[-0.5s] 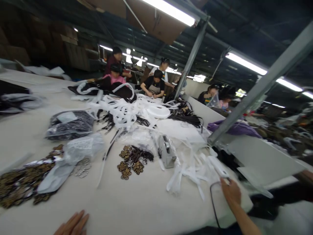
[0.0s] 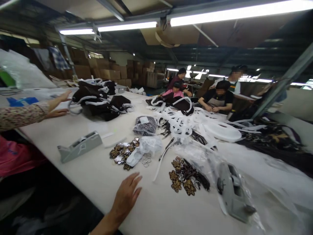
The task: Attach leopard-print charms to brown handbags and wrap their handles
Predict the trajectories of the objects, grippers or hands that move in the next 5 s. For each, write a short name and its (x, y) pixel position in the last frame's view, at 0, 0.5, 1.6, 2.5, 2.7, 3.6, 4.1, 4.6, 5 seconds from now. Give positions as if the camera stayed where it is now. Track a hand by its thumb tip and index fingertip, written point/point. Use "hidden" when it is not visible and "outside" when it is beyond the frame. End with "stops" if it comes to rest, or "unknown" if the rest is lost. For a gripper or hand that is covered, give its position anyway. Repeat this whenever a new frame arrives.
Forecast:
thin white plastic ring bag: (135, 157) (137, 150) (144, 177) (150, 158) (149, 158) (153, 149) (148, 147) (159, 148) (158, 146)
left hand: (139, 185)/(142, 176) (146, 144)/(146, 142) (135, 171)/(139, 169) (141, 148)/(141, 149) (139, 154)/(140, 155) (151, 170)/(150, 164) (156, 160)/(158, 154) (155, 162)/(154, 159) (151, 164)/(150, 163)

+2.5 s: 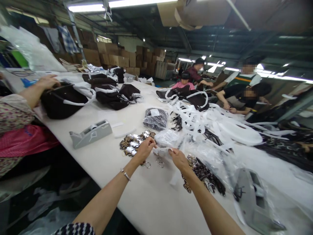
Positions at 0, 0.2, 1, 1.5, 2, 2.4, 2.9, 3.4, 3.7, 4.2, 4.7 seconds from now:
thin white plastic ring bag: (163, 154) (162, 154) (167, 145) (162, 143) (172, 144) (173, 143) (174, 142) (168, 193) (151, 204) hidden hidden
left hand: (154, 143)/(155, 144) (152, 149)/(153, 150) (163, 166)/(162, 159) (169, 157)/(171, 150) (167, 159)/(166, 155) (163, 160)/(162, 158) (171, 152)/(162, 140) (169, 181)/(172, 183) (147, 191)/(150, 183) unknown
right hand: (170, 150)/(167, 151) (171, 151)/(170, 157) (175, 131)/(175, 138) (167, 135)/(172, 141) unknown

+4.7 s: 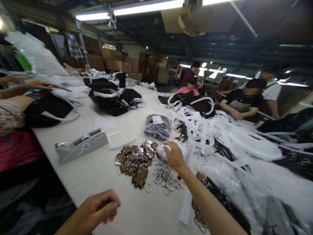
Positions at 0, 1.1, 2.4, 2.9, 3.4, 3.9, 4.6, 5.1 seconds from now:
left hand: (127, 193)/(125, 201) (162, 139)/(161, 142) (158, 145)/(159, 141) (161, 143)/(162, 144) (159, 142)/(160, 143) (160, 141)/(159, 141) (160, 141)/(160, 143) (157, 140)/(159, 143)
right hand: (166, 148)/(163, 145) (162, 142)/(161, 144) (159, 143)/(158, 141) (161, 140)/(162, 140) (163, 139)/(163, 141) (164, 138)/(162, 139) (162, 137)/(161, 139) (161, 138)/(159, 137)

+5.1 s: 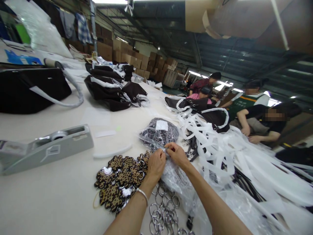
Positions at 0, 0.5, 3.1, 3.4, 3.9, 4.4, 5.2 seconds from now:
left hand: (162, 153)/(164, 157) (162, 154)/(165, 158) (155, 148)/(157, 151) (155, 149)/(157, 152) (158, 148)/(159, 153) (161, 150)/(162, 153) (168, 151)/(169, 151)
right hand: (168, 151)/(165, 148) (167, 149)/(165, 152) (161, 138)/(161, 137) (161, 145)/(160, 135) (163, 140)/(161, 134) (166, 140)/(165, 136) (202, 174)/(199, 162)

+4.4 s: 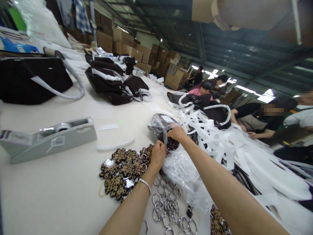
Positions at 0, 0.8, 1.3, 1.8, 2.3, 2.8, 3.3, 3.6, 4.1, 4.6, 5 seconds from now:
clear labeled bag of brown cords: (164, 129) (166, 132) (168, 135) stops
bunch of brown braided cords: hidden (198, 169) outside (172, 223) outside outside outside outside outside stops
pile of silver rings: (169, 206) (169, 206) (169, 206) (169, 206) (169, 206) (169, 206) (169, 206) (169, 206) (185, 199) (178, 204) (174, 228)
left hand: (163, 145)/(164, 147) (170, 145)/(171, 146) (173, 158)/(172, 159) unknown
right hand: (168, 135)/(167, 130) (205, 167)/(202, 156) (184, 233)/(179, 207) (180, 227)/(178, 209) outside outside unknown

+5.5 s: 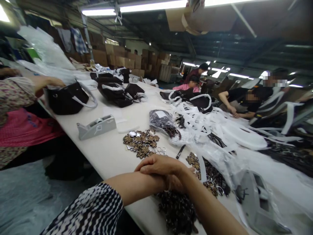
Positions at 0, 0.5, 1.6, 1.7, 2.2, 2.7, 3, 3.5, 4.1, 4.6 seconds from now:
bunch of brown braided cords: (177, 209) hidden (191, 207) stops
single silver ring: (141, 173) (141, 173) (141, 173) (141, 173) (144, 176) (146, 175) (144, 173) (146, 171) (148, 179) (149, 194)
right hand: (142, 173)/(136, 174) (155, 150)/(154, 146) (164, 193)/(162, 187) (161, 190)/(157, 182) (153, 177)/(152, 177) (152, 180)/(148, 177) (147, 180)/(146, 183) (149, 180)/(147, 181) (150, 187)/(147, 186) (149, 207)/(152, 204)

